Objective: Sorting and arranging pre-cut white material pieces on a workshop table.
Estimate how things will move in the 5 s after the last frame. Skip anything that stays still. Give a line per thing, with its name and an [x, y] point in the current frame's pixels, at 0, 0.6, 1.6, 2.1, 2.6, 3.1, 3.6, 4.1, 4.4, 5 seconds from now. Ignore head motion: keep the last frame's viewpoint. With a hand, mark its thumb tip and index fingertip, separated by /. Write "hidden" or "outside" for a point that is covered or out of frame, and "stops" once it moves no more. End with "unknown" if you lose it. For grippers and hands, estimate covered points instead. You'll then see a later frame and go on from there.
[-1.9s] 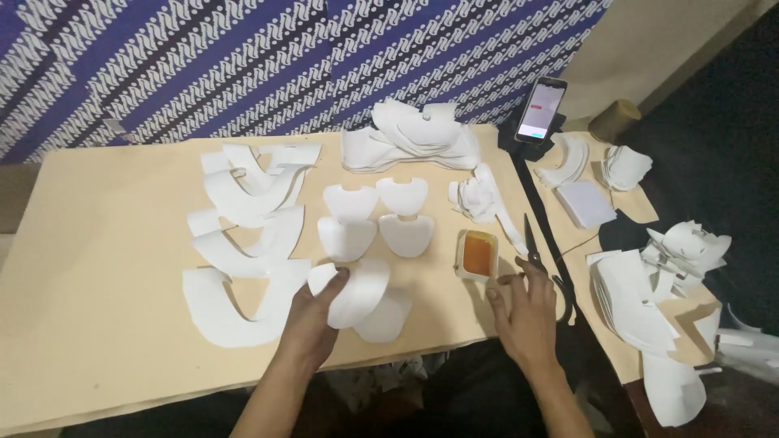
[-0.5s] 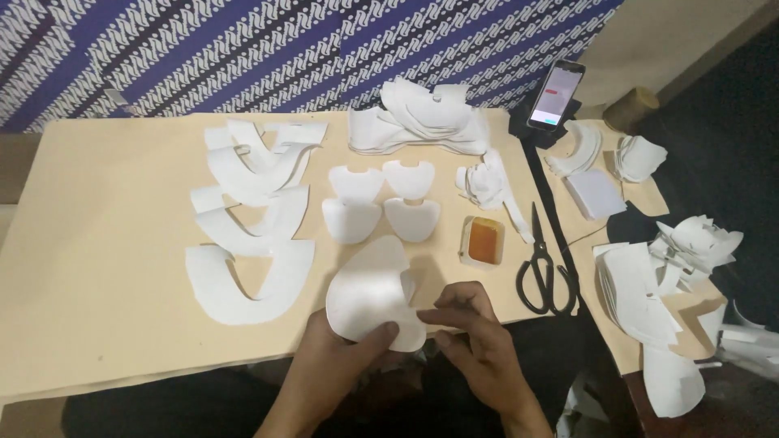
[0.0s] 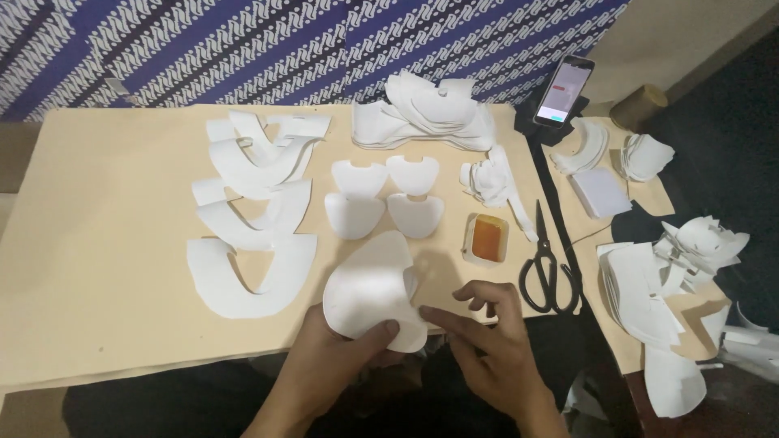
white notched toe-shaped piece: [370, 293] [370, 292] [401, 371] [386, 387] [395, 367] [398, 350] [395, 334] [395, 312] [390, 324] [381, 320]
left hand: [397, 321]/[386, 289] [396, 320]/[389, 284] [412, 340]/[412, 311] [410, 346]/[413, 334] [409, 318]/[417, 316] [400, 303]/[400, 311] [388, 288]/[405, 274] [376, 274]/[380, 274] [412, 322]/[413, 314] [401, 308]/[399, 288]
right hand: [455, 323]/[427, 311] [450, 325]/[427, 315] [432, 339]/[445, 273] [441, 339]/[425, 322] [448, 336]/[428, 311] [451, 326]/[430, 301] [448, 329]/[424, 312] [431, 328]/[434, 280] [431, 333]/[427, 291] [449, 321]/[424, 303]

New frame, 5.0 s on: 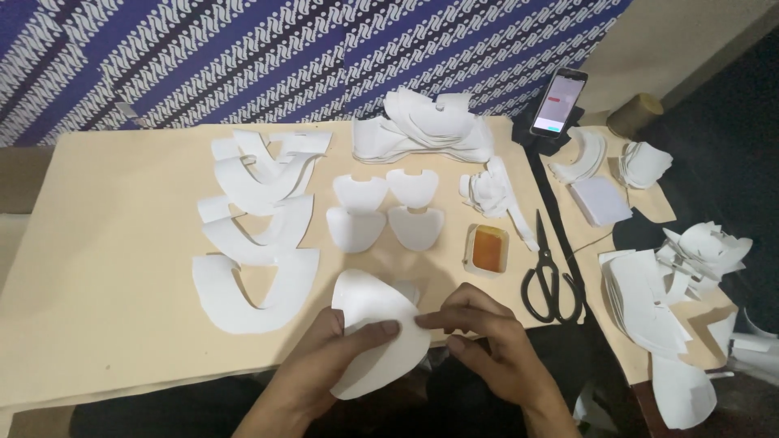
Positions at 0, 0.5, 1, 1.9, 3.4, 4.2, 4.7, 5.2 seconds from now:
white notched toe-shaped piece: [380, 335] [379, 319] [396, 361] [389, 356] [383, 397] [384, 355] [382, 256] [391, 200]
left hand: [399, 322]/[398, 302] [384, 298]/[395, 299] [406, 331]/[408, 340] [392, 322]/[409, 307] [405, 363]/[415, 351] [386, 320]/[392, 324] [365, 254]/[368, 243] [379, 186]/[384, 187]
right hand: [447, 334]/[422, 317] [424, 331]/[445, 274] [428, 333]/[429, 289] [437, 332]/[419, 320] [428, 347]/[421, 331] [481, 321]/[469, 323] [483, 321]/[492, 299] [474, 321]/[479, 301]

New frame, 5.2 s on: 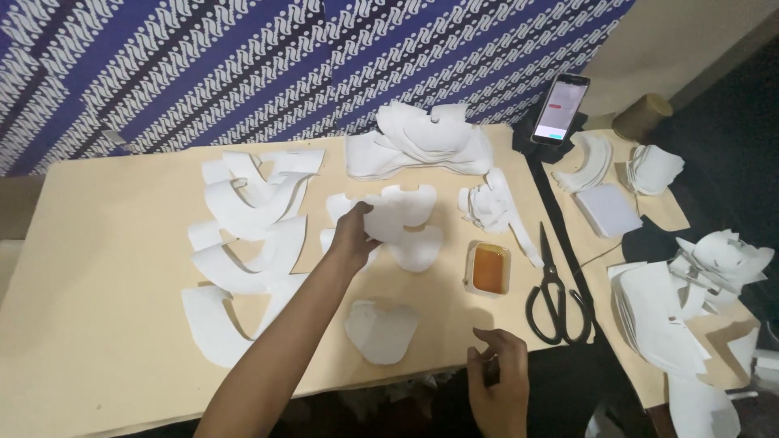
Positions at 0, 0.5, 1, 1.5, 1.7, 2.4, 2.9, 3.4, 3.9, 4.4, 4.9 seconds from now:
white notched toe-shaped piece: [381, 332] [381, 332] [381, 332] [381, 332] [381, 332] [384, 341] [385, 342] [363, 326] [360, 358] [371, 375] [348, 389]
left hand: [370, 208]/[375, 207] [370, 213]/[356, 215] [480, 312]/[461, 249] [502, 310]/[481, 248] [496, 310]/[479, 251] [387, 346]/[345, 318] [380, 350]/[351, 329] [342, 297]/[346, 278] [374, 326]/[368, 312] [362, 337]/[374, 285] [398, 400]/[385, 339]
right hand: [472, 352]/[477, 329] [495, 346]/[504, 326] [517, 299]/[526, 266] [504, 298]/[497, 275] [515, 312]/[499, 309] [478, 299]/[486, 273] [478, 284]/[491, 271] [509, 307]/[503, 291] [495, 311]/[503, 299] [432, 355]/[442, 303] [438, 377]/[417, 368]

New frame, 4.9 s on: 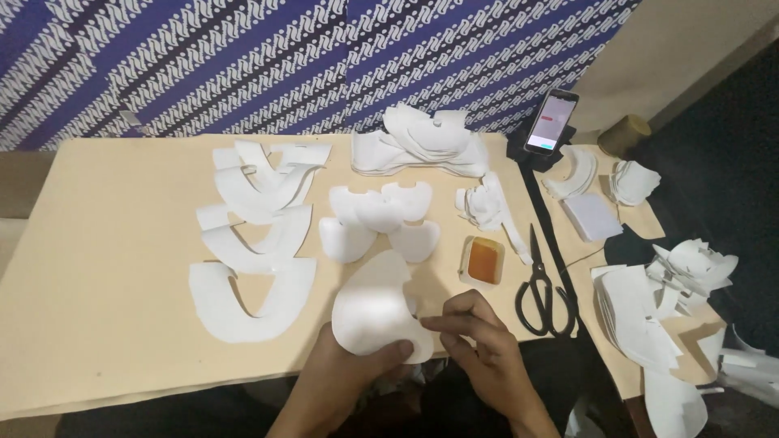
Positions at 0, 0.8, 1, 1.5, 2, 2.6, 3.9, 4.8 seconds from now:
white notched toe-shaped piece: [375, 311] [376, 313] [375, 311] [374, 315] [401, 387] [388, 390] [405, 354] [390, 321]
left hand: [410, 340]/[396, 295] [414, 344]/[403, 301] [414, 341]/[405, 306] [395, 312]/[385, 284] [414, 350]/[418, 350] [413, 362]/[417, 362] [402, 312]/[417, 306] [361, 298]/[360, 305]
right hand: [443, 332]/[424, 322] [456, 331]/[426, 322] [455, 333]/[428, 327] [426, 326]/[448, 271] [439, 351]/[443, 293] [453, 345]/[431, 338] [453, 339]/[427, 316] [423, 338]/[462, 278]

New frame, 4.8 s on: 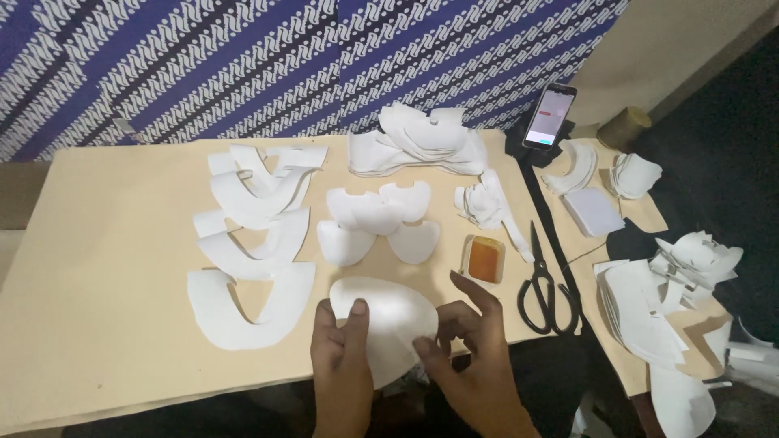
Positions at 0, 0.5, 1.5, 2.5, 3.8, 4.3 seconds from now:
white notched toe-shaped piece: [387, 325] [387, 397] [389, 398] [382, 361] [379, 372] [376, 349]
left hand: [357, 302]/[356, 308] [409, 369]/[409, 371] [409, 362]/[412, 362] [390, 329]/[396, 336] [392, 335]/[402, 337] [376, 308]/[377, 325]
right hand: [421, 342]/[459, 279] [430, 365]/[424, 318] [470, 350]/[429, 350] [491, 290]/[486, 284] [429, 353]/[419, 349] [437, 357]/[434, 353]

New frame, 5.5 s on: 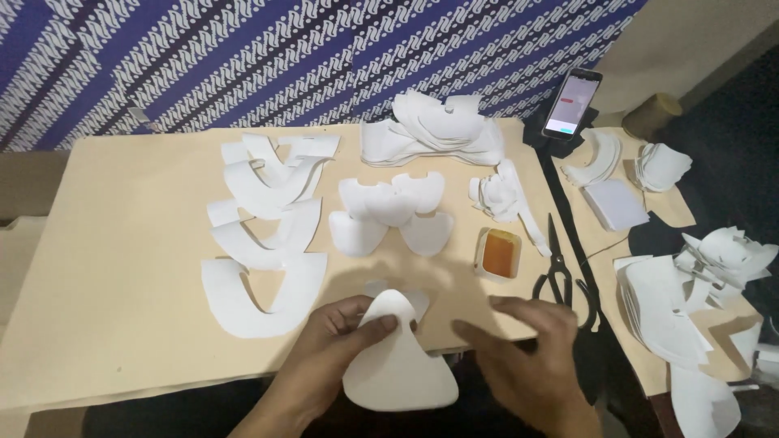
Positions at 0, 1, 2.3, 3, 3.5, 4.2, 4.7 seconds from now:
white notched toe-shaped piece: [397, 361] [392, 233] stops
small stack of white notched pieces: [411, 299] [411, 299] [411, 299] [408, 326] [458, 317] [462, 310] [462, 310]
left hand: [394, 320]/[404, 321] [468, 295]/[462, 252] [512, 292]/[487, 231] [381, 312]/[377, 304] [422, 319]/[390, 288] [459, 299]/[454, 269] [511, 287]/[504, 234]
right hand: [479, 336]/[464, 323] [519, 276]/[533, 262] [557, 301]/[564, 289] [416, 320]/[431, 277] [478, 318]/[505, 298] [525, 290]/[525, 276] [522, 284]/[515, 271]

